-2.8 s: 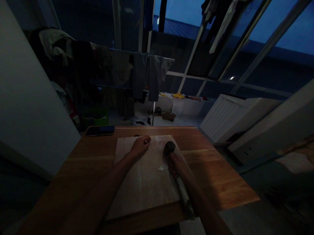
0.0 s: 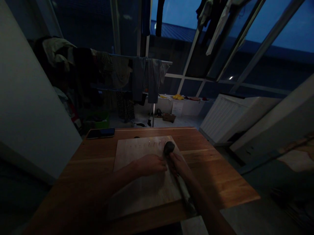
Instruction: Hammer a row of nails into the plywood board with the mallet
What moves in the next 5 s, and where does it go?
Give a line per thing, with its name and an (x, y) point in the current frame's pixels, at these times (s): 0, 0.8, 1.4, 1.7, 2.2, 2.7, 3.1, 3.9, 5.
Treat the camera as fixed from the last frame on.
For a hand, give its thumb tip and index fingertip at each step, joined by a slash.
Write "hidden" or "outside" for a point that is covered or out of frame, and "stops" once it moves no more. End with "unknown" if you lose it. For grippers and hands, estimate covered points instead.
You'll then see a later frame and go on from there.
mallet with pale handle: hidden (178, 174) (178, 174) (178, 174) (178, 174) (178, 174) (174, 170) (157, 158) (177, 176)
small steel nail: hidden hidden (163, 163) (149, 150) (142, 143) stops
left hand: (160, 168)/(162, 171) (164, 174)/(161, 177) (159, 165)/(163, 166) (150, 152)/(155, 151) (143, 143)/(144, 142) (144, 144)/(145, 144) (143, 145)/(145, 140) (144, 145)/(145, 139) (160, 168)/(163, 170)

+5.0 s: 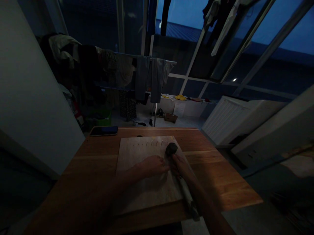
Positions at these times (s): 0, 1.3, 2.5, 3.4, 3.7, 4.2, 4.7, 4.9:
mallet with pale handle: (180, 176) (171, 170) (153, 160) (182, 177) (181, 176) (181, 177) (181, 177) (172, 172)
small steel nail: hidden hidden hidden hidden hidden (146, 150) (138, 143) (138, 142)
left hand: (162, 167)/(165, 170) (142, 144)/(143, 140) (142, 144)/(144, 140) (147, 148)/(151, 146) (167, 172)/(168, 174) (150, 150)/(153, 149) (139, 144)/(139, 143) (139, 144)/(139, 141)
right hand: (170, 153)/(172, 161) (162, 147)/(161, 154) (144, 138)/(143, 145) (171, 153)/(170, 159) (171, 153)/(170, 159) (171, 153)/(170, 159) (170, 153)/(170, 159) (163, 149)/(163, 156)

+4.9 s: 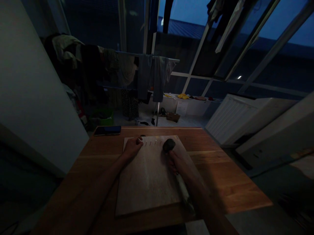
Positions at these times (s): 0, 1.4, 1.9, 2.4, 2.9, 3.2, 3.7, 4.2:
mallet with pale handle: (177, 172) (184, 176) (184, 176) (181, 175) (179, 174) (154, 161) (148, 160) (170, 172)
small steel nail: hidden (168, 170) (151, 154) (137, 141) (138, 142) (137, 143) (134, 142) (142, 144)
left hand: (142, 143)/(143, 141) (144, 143)/(145, 138) (169, 175)/(172, 183) (137, 141)/(139, 140) (137, 143)/(139, 141) (137, 144)/(138, 139) (137, 144)/(139, 140) (139, 145)/(138, 139)
right hand: (168, 149)/(167, 155) (173, 152)/(172, 158) (173, 152)/(174, 160) unknown

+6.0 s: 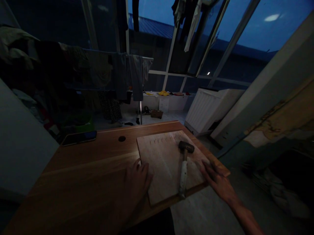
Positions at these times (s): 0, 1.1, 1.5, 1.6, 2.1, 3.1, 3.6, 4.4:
plywood board: (169, 163) (141, 176) stops
small steel nail: (162, 140) (162, 140) (162, 140) (162, 140) (162, 140) (138, 149) hidden hidden
small steel nail: (154, 142) (154, 142) (154, 142) (154, 142) (131, 146) hidden hidden hidden
small steel nail: (150, 142) (150, 142) (126, 147) (125, 147) hidden hidden hidden hidden
left hand: (151, 173)/(150, 166) (122, 145)/(120, 142) (127, 148)/(128, 144) (127, 148)/(128, 144) (131, 147)/(133, 146) (135, 156)/(136, 156) unknown
right hand: (201, 172)/(200, 164) (164, 150)/(157, 148) (155, 143)/(150, 140) (154, 142)/(150, 139) (152, 141)/(150, 144) (140, 149)/(138, 153) (149, 159)/(147, 157) (144, 162)/(142, 163)

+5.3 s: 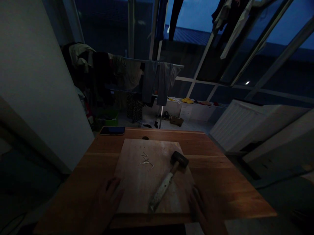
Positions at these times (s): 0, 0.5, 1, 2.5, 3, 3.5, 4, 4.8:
mallet with pale handle: (169, 177) (169, 177) (169, 177) (194, 190) (195, 190) (194, 189) (196, 191) (194, 169)
plywood board: (153, 172) (115, 169) (145, 173) (157, 180) stops
left hand: (115, 190)/(120, 183) (69, 189)/(79, 180) (107, 193)/(113, 185) (181, 176)/(180, 178) (177, 150)/(178, 147) stops
right hand: (192, 197)/(190, 188) (149, 199)/(145, 184) (187, 192)/(184, 186) (190, 175)/(190, 164) (189, 173)/(190, 164) (189, 174)/(190, 165) (190, 170)/(187, 168) (186, 153)/(184, 149)

